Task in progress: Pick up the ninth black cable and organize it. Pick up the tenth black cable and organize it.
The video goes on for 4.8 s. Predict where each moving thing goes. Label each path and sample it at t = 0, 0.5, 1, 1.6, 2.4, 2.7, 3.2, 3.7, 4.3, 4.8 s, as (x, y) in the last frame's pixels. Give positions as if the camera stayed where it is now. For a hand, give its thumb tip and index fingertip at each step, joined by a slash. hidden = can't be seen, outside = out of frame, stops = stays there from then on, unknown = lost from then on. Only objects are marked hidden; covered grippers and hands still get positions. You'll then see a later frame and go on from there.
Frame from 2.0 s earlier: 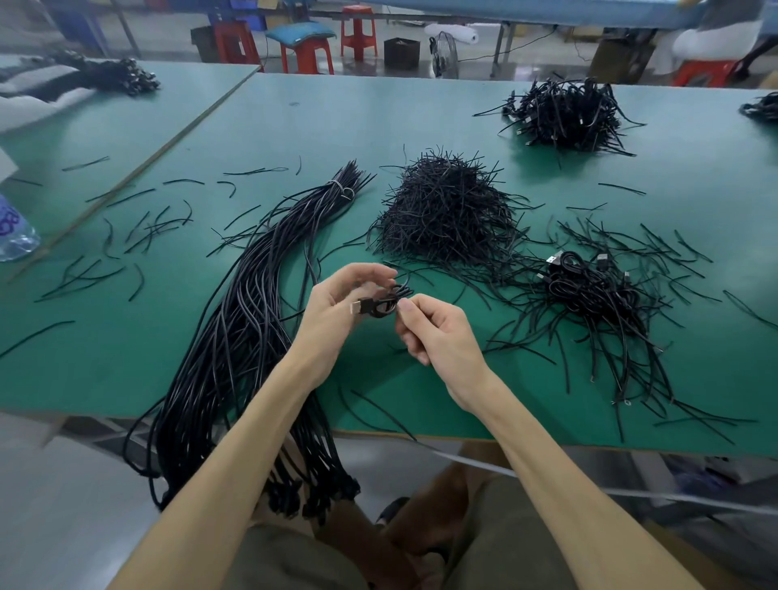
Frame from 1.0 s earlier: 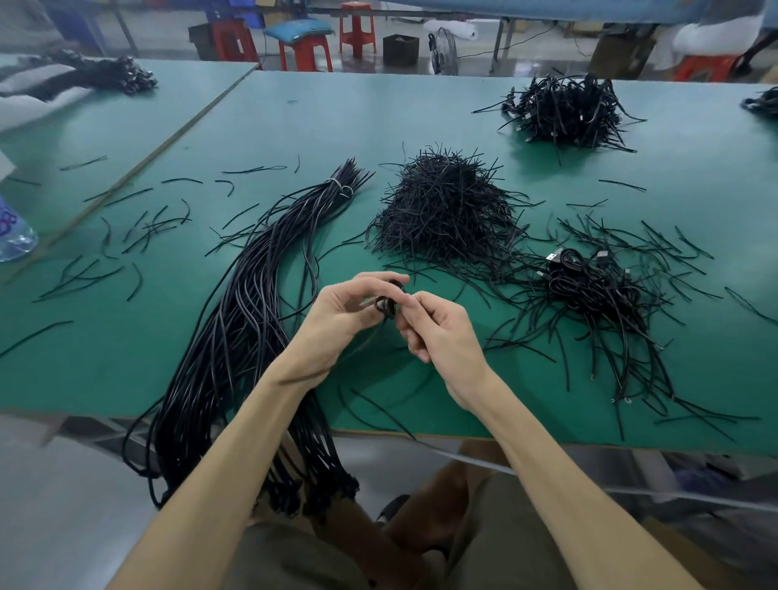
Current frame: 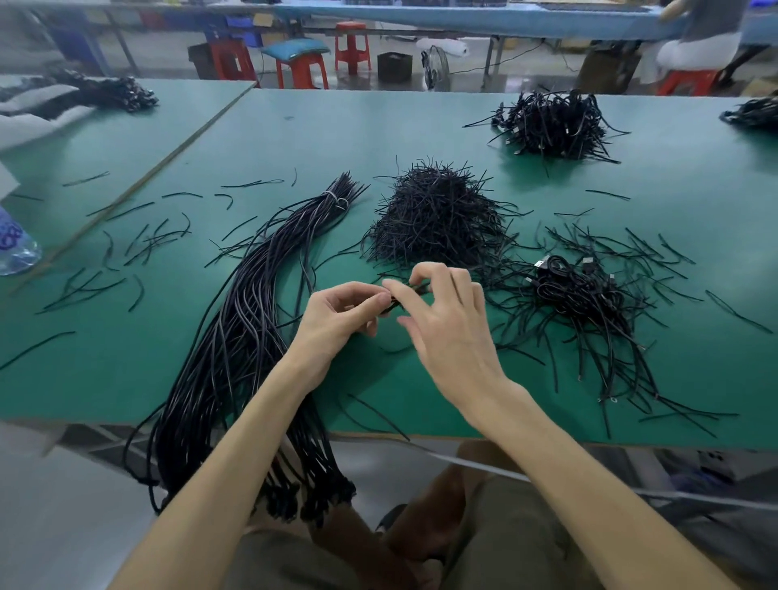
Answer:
black USB cable: (399, 296) (505, 253) (575, 269) (566, 280) hidden hidden hidden hidden hidden hidden
black USB cable: hidden hidden (310, 275) (335, 278) (321, 294) (340, 294) (420, 288) (449, 290) (421, 354) (439, 291)
left hand: (388, 299)/(390, 299) (351, 279)/(363, 278) (308, 287)/(296, 296) (342, 283)/(335, 295) (315, 299)/(298, 266) (298, 295)/(291, 267) (286, 292)/(282, 266) (286, 293)/(282, 270) stops
right hand: (407, 317)/(395, 280) (514, 263)/(513, 244) (556, 282)/(569, 251) (380, 313)/(374, 275) (329, 309)/(335, 286) (345, 317)/(346, 287) (430, 285)/(414, 266) (465, 280)/(444, 261) (322, 367)/(332, 367) (427, 295)/(432, 301)

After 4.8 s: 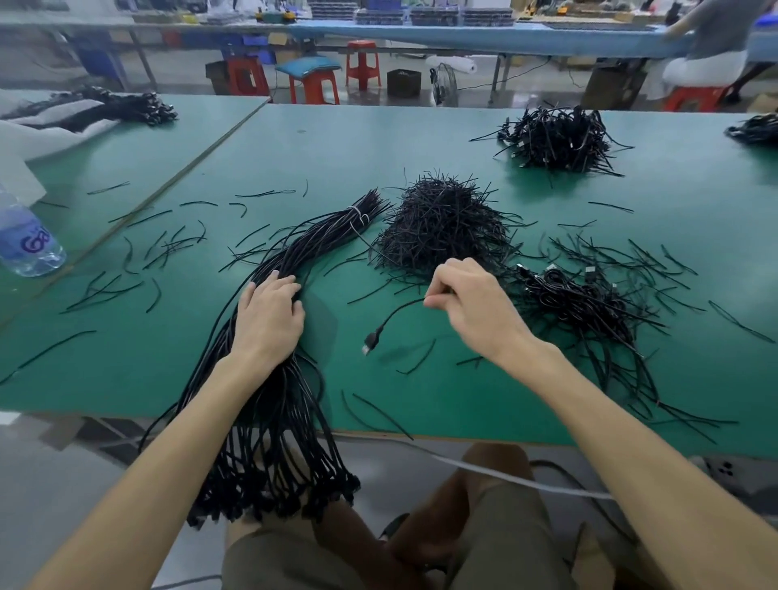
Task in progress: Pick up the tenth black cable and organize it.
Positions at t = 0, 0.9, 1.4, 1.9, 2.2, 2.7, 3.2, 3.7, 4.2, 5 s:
black USB cable: (444, 296) (406, 304) (377, 343) (372, 368) (407, 367) (409, 356) (357, 378) (347, 381) (422, 380) (364, 322)
left hand: (295, 296)/(296, 278) (349, 254)/(395, 270) (331, 256)/(368, 256) (328, 268)/(341, 274) (313, 271)/(330, 274) (303, 273)/(322, 274) (303, 276)/(328, 276) (305, 272)/(330, 275) (343, 275)/(348, 314) (331, 268)/(392, 267)
right hand: (432, 299)/(437, 305) (395, 291)/(404, 310) (368, 341)/(374, 363) (365, 369)/(352, 380) (391, 378)/(396, 380) (393, 356)/(396, 366) (338, 370)/(330, 389) (324, 374)/(313, 403) (414, 317)/(460, 354) (369, 325)/(388, 371)

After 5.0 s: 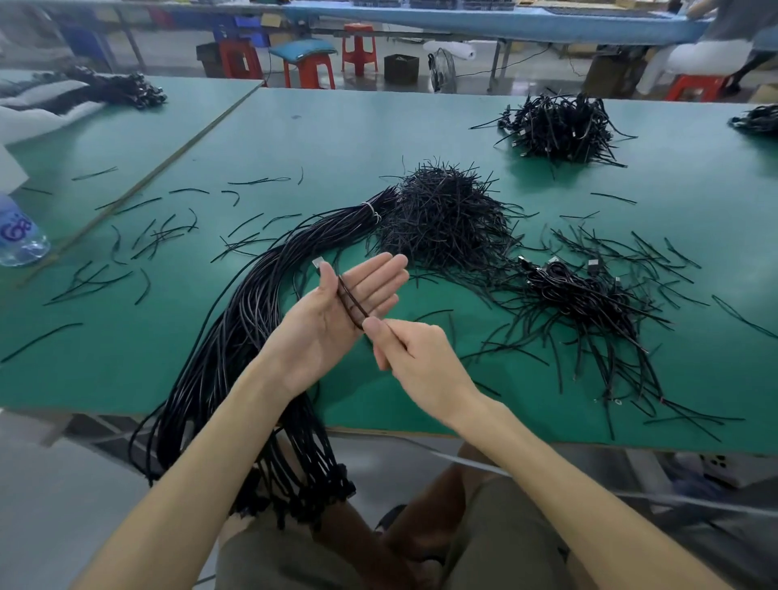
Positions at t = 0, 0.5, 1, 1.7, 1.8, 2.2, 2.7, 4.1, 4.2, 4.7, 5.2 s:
black USB cable: (362, 317) (402, 349) (353, 305) (379, 310) (369, 312) (333, 305) (339, 306) (384, 318) (388, 317) (398, 313) (417, 306)
left hand: (328, 260)/(391, 260) (389, 316)/(376, 361) (339, 269)/(386, 269) (386, 298)/(410, 330) (376, 289)/(393, 328) (309, 267)/(348, 265) (315, 265)/(325, 286) (400, 325)/(387, 318) (401, 323)/(386, 319) (403, 322)/(387, 315) (418, 307)/(401, 327)
right hand: (368, 320)/(387, 368) (407, 274)/(457, 312) (361, 289)/(365, 324) (378, 262)/(412, 306) (371, 265)/(389, 311) (357, 327)/(367, 348) (343, 326)/(358, 286) (431, 331)/(399, 321) (435, 332)/(402, 321) (440, 343)/(417, 318) (442, 316)/(421, 309)

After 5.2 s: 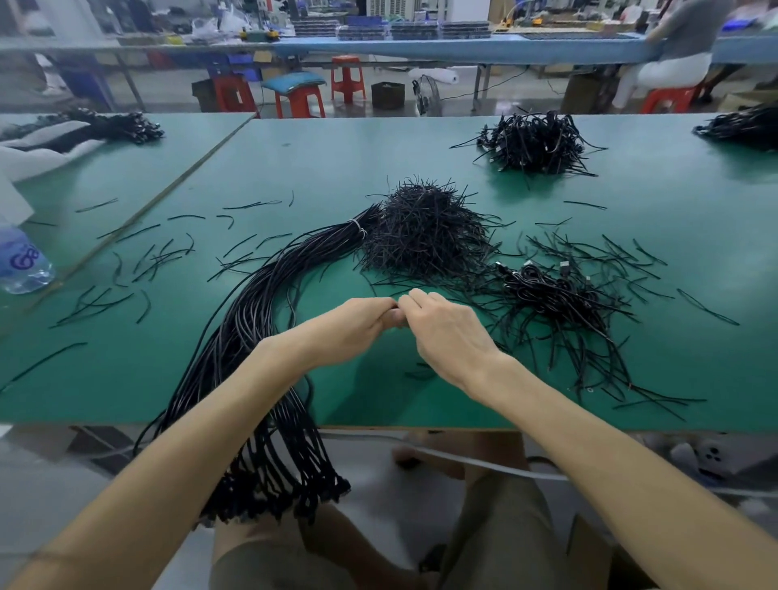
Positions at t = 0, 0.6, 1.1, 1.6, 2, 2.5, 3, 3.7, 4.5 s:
black USB cable: (399, 310) (406, 310) (410, 292) (384, 273) (389, 278) (407, 283) (412, 287) stops
black twist tie: hidden hidden hidden (443, 319) (449, 302) (408, 293) (403, 296) (403, 300) (416, 296)
left hand: (400, 311)/(385, 330) (400, 307)/(391, 325) (400, 288)/(385, 314) (382, 268)/(381, 294) (386, 273)/(386, 301) (399, 282)/(392, 308) (399, 281)/(400, 313) (396, 283)/(385, 310) (393, 285)/(412, 291)
right hand: (423, 318)/(403, 313) (443, 322)/(423, 313) (418, 303)/(419, 271) (436, 321)/(452, 325) (464, 304)/(456, 306) (406, 289)/(422, 293) (395, 298)/(411, 278) (404, 305)/(407, 302) (425, 298)/(428, 306)

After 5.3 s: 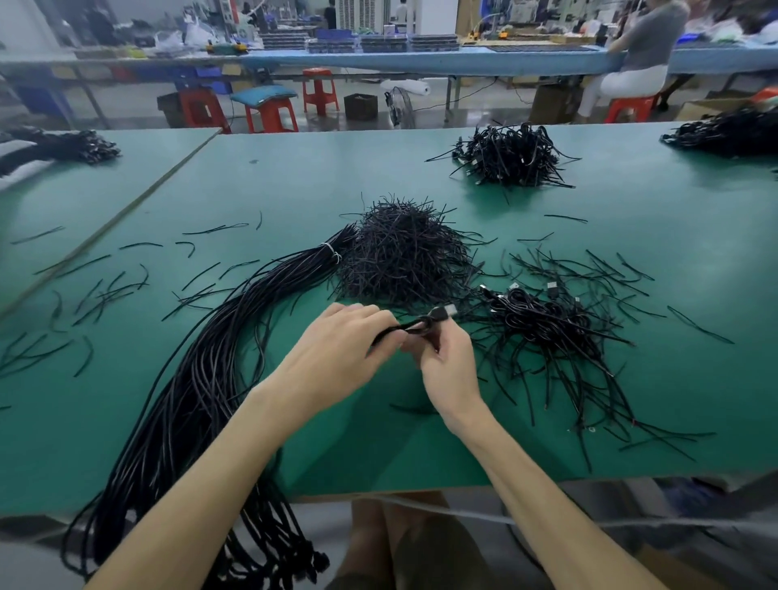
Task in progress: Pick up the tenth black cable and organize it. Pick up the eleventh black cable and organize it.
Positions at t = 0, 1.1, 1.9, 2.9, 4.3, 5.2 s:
black USB cable: (401, 328) (389, 337) (399, 336) (411, 324) (526, 303) (512, 309)
black USB cable: hidden hidden hidden hidden (293, 337) (314, 358)
black twist tie: (413, 336) (395, 340) (405, 334) (418, 330) hidden hidden
left hand: (404, 330)/(394, 336) (402, 301)/(375, 310) (375, 313)/(400, 315) (430, 334)/(405, 361) (296, 334)/(279, 356) (297, 336)/(292, 333)
right hand: (416, 343)/(409, 338) (405, 347)/(406, 351) (418, 345)/(417, 345) (421, 342)/(425, 345) (503, 299)/(517, 273) (331, 359)/(310, 349)

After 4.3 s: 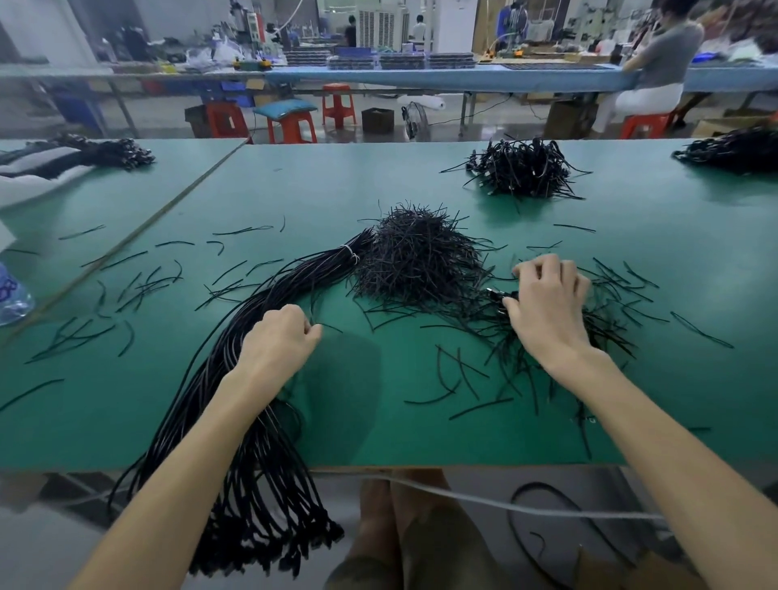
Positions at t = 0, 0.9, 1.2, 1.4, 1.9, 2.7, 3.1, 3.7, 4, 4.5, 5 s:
black USB cable: (314, 326) (333, 345) (334, 352) (364, 346) (479, 286) (448, 341) (488, 306) (401, 336) (409, 348) (388, 350) (412, 339)
left hand: (317, 323)/(301, 342) (318, 324)/(313, 322) (305, 331)/(285, 309) (302, 333)/(285, 309) (299, 333)/(286, 309) (348, 357)/(353, 375) (361, 280)/(374, 297) (393, 330)/(390, 334) (322, 301)/(362, 302) (323, 271)/(345, 293) (403, 353)/(418, 361)
right hand: (509, 297)/(522, 274) (349, 345)/(330, 336) (341, 355)/(329, 367) (364, 336)/(367, 365) (499, 274)/(477, 300) (526, 288)/(501, 304) (504, 299)/(486, 291) (394, 327)/(398, 345) (413, 313)/(418, 352) (379, 347)/(405, 383) (406, 305)/(438, 357)

